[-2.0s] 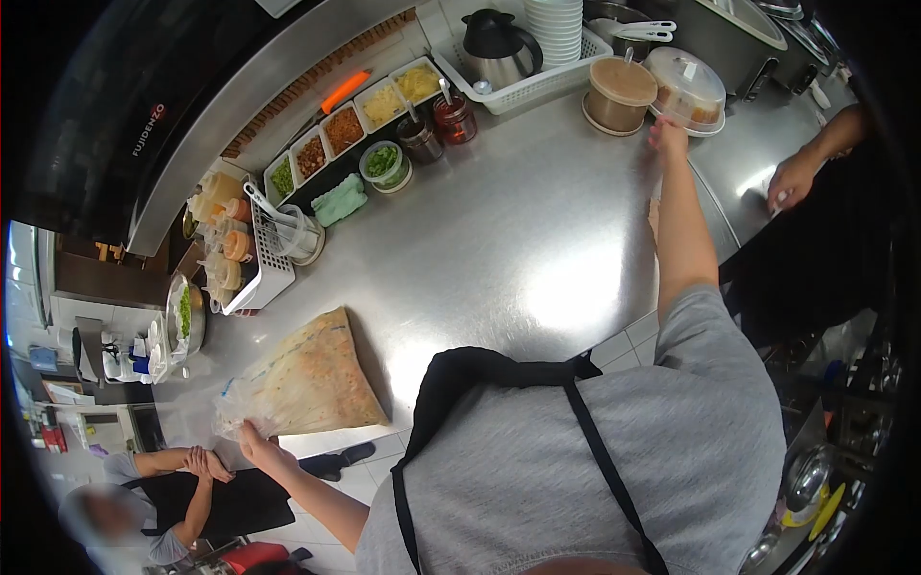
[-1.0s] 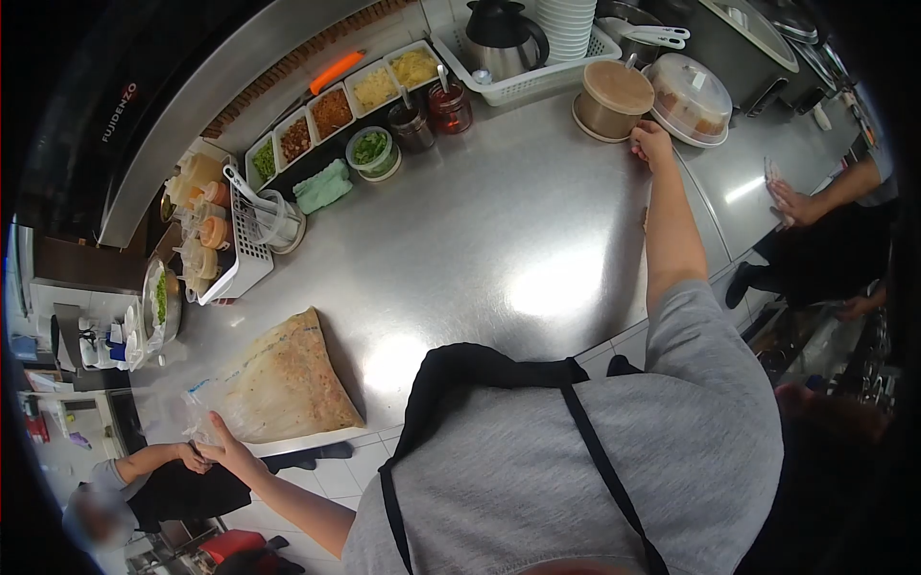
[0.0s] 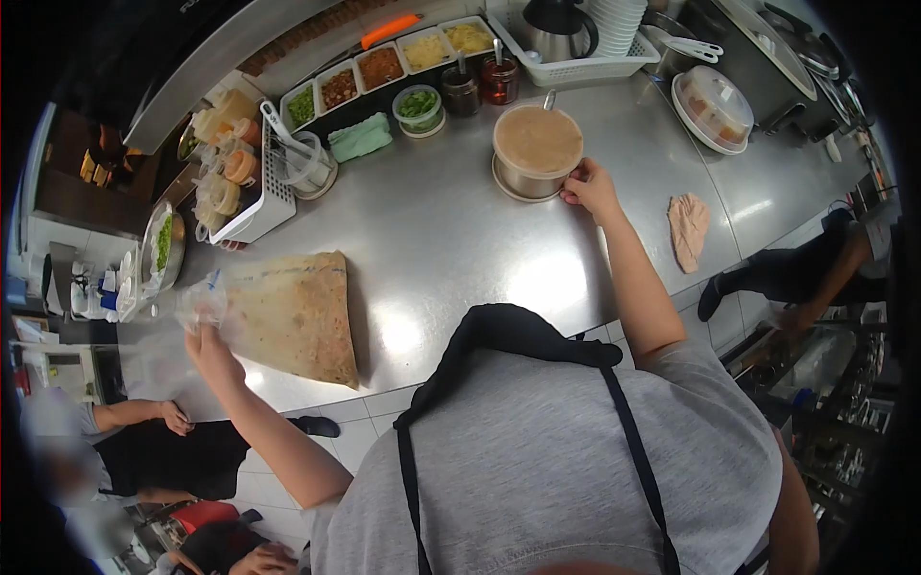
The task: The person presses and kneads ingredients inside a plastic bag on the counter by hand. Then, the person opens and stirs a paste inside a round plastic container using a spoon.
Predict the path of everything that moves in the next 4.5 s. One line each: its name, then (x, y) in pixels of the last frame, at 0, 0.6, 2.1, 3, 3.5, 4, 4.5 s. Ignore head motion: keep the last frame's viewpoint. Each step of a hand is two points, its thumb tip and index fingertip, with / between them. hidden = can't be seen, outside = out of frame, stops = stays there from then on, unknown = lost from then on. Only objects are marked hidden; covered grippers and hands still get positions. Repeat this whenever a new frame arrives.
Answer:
clear plastic bag of mixed ingredients: (285, 313) (261, 255) (254, 267) stops
round plastic container of brown paste: (537, 151) (459, 196) (415, 260) (386, 284) (386, 284) (386, 284) (395, 277)
metal spoon: (550, 101) (468, 141) (438, 203) (396, 222) (377, 225) stops
left hand: (205, 311)/(201, 302) (200, 243)/(181, 238) (383, 295)/(380, 271) (354, 319)/(352, 295) (348, 321)/(340, 299) (374, 310)/(370, 290) (396, 306)/(383, 275)
right hand: (566, 181)/(568, 170) (498, 226)/(503, 210) (482, 246)/(467, 239) (389, 213)/(391, 204) (374, 216)/(372, 205) unknown

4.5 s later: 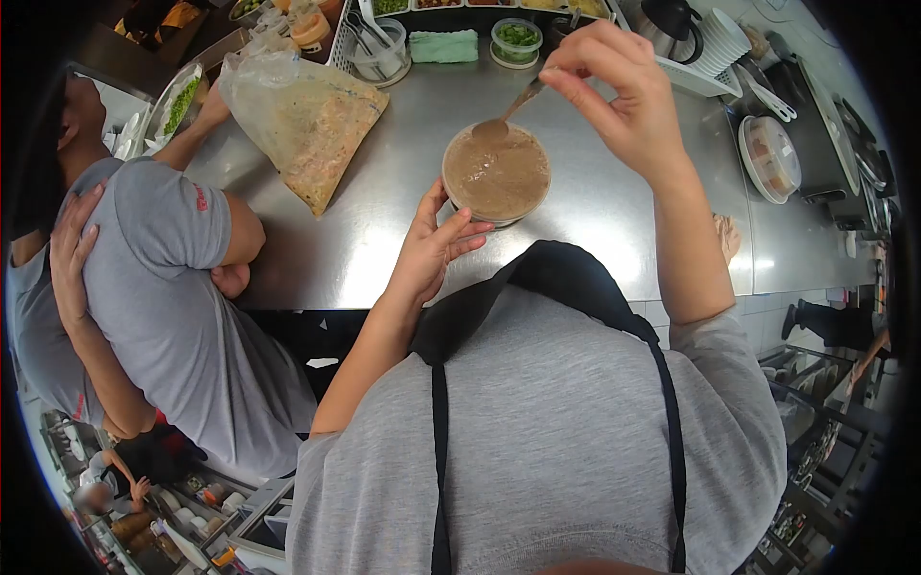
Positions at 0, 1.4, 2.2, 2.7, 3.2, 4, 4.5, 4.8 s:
metal spoon: (515, 108) (522, 105) (522, 106) (516, 118) (528, 105) (525, 104) (491, 123) (504, 151)
left hand: (469, 210)/(452, 177) (483, 216)/(452, 171) (478, 219)/(446, 178) (469, 220)/(440, 185) (462, 222)/(435, 191) (456, 224)/(432, 198) (448, 221)/(427, 199) (447, 221)/(427, 200)
right hand: (547, 84)/(552, 77) (557, 82)/(562, 76) (557, 84)/(565, 79) (549, 85)/(560, 77) (570, 79)/(579, 72) (561, 88)/(569, 82) (516, 111)/(524, 105) (529, 140)/(535, 136)

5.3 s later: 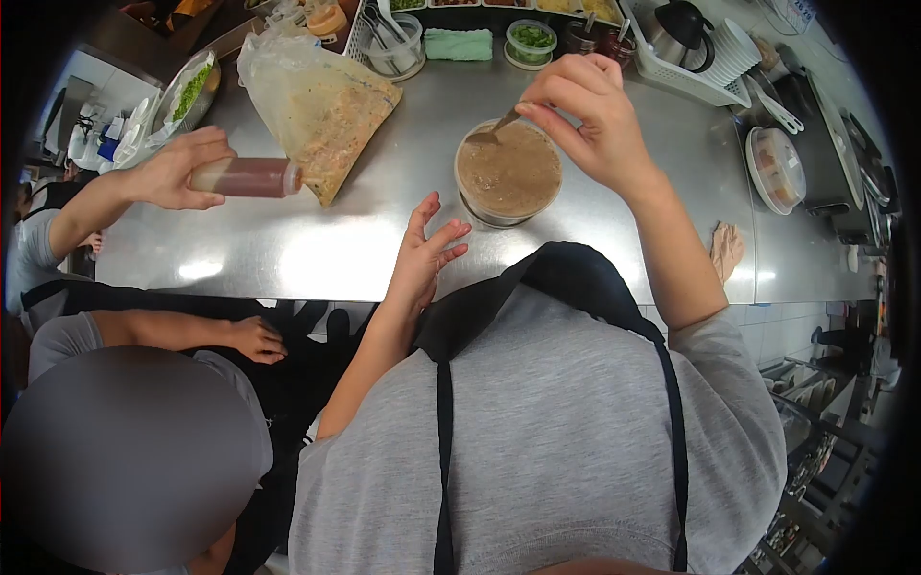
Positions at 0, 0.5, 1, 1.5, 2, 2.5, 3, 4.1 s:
metal spoon: (499, 126) (522, 132) (545, 127) (549, 126) (554, 133) (551, 132) (551, 126) (553, 104)
left hand: (458, 218)/(437, 196) (454, 223)/(437, 202) (457, 231)/(441, 208) (273, 237)/(256, 218) (304, 237)/(291, 218) (313, 245)/(299, 225) (317, 257)/(304, 238) (337, 260)/(327, 240)
right hand: (530, 112)/(534, 106) (569, 121)/(574, 111) (579, 117)/(585, 110) (613, 104)/(621, 103) (621, 112)/(626, 110) (621, 108)/(626, 106) (626, 100)/(632, 101) (606, 83)/(610, 78)

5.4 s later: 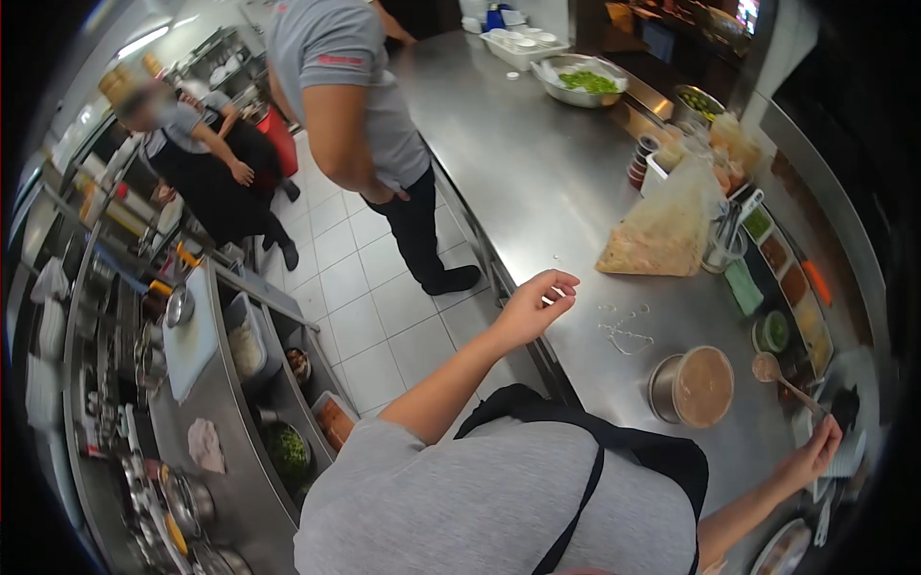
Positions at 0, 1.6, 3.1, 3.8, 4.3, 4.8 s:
metal spoon: (792, 388) (762, 406) (741, 405) (738, 420) (757, 385) (732, 379)
right hand: (828, 424)/(828, 418) (780, 414)/(782, 420) (762, 411)/(763, 418) (760, 429)/(763, 434) (781, 394)/(782, 399) (744, 394)/(750, 396)

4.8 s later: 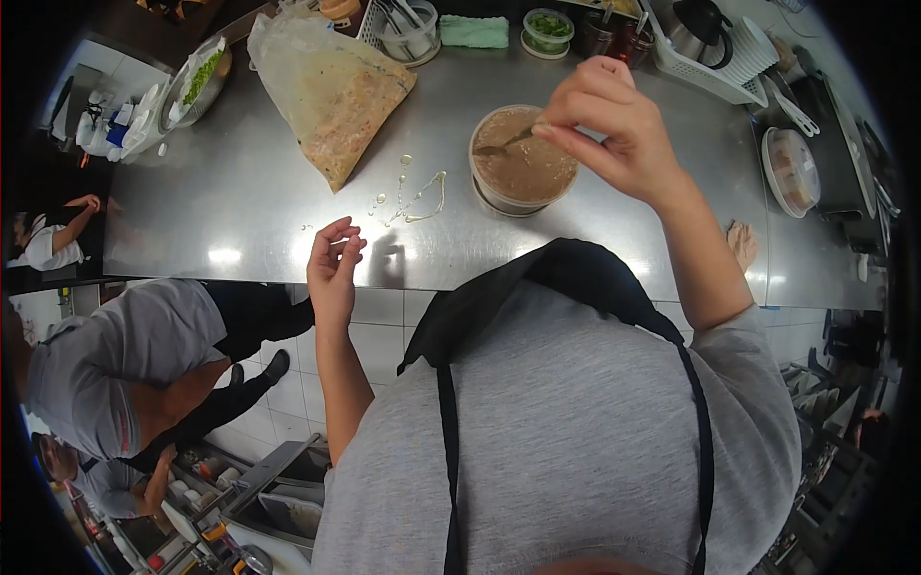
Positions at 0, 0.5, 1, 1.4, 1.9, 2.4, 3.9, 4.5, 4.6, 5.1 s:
metal spoon: (508, 142) (577, 147) (552, 128) (545, 138) (548, 142) (578, 167) (585, 183) (609, 141) (602, 143) (322, 429)
left hand: (355, 239)/(349, 220) (360, 240)/(352, 220) (388, 319)/(374, 304) (407, 408)/(390, 393) (430, 457)/(416, 444) (458, 452)/(443, 437) (472, 432)/(459, 419) (469, 429)/(456, 416) (466, 429)/(453, 418) (432, 477)/(420, 473)
right hand: (545, 135)/(557, 128) (633, 148)/(641, 137) (615, 126)/(614, 129) (610, 145)/(612, 152) (606, 166)/(607, 172) (626, 183)/(631, 190) (645, 207)/(643, 209) (648, 190)/(649, 198) (645, 199)/(645, 205) (381, 404)/(388, 400)

